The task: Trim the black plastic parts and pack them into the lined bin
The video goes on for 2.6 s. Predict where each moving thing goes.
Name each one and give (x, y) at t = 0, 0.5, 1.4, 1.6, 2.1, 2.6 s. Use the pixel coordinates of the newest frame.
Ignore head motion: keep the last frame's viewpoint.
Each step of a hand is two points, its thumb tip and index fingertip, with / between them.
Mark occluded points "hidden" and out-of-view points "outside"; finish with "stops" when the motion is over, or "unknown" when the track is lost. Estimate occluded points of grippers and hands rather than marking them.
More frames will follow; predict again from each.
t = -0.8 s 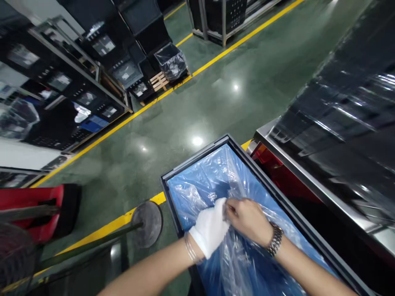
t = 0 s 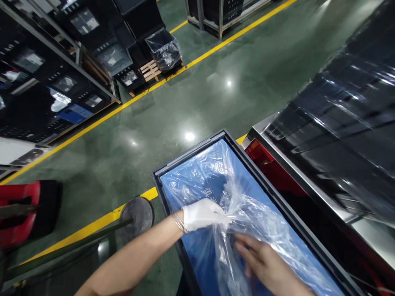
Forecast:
clear plastic bin liner: (230, 225) (226, 223) (232, 218) (228, 214) (227, 214) (225, 213)
left hand: (233, 223)/(225, 230) (223, 213)/(221, 213) (226, 205)/(230, 203) (223, 209)/(216, 211) (217, 209)/(214, 219) (216, 211)/(217, 218)
right hand: (235, 238)/(231, 245) (224, 226)/(229, 244) (217, 211)/(218, 219) (218, 217)/(214, 223) (223, 208)/(221, 211) (222, 216)/(219, 203)

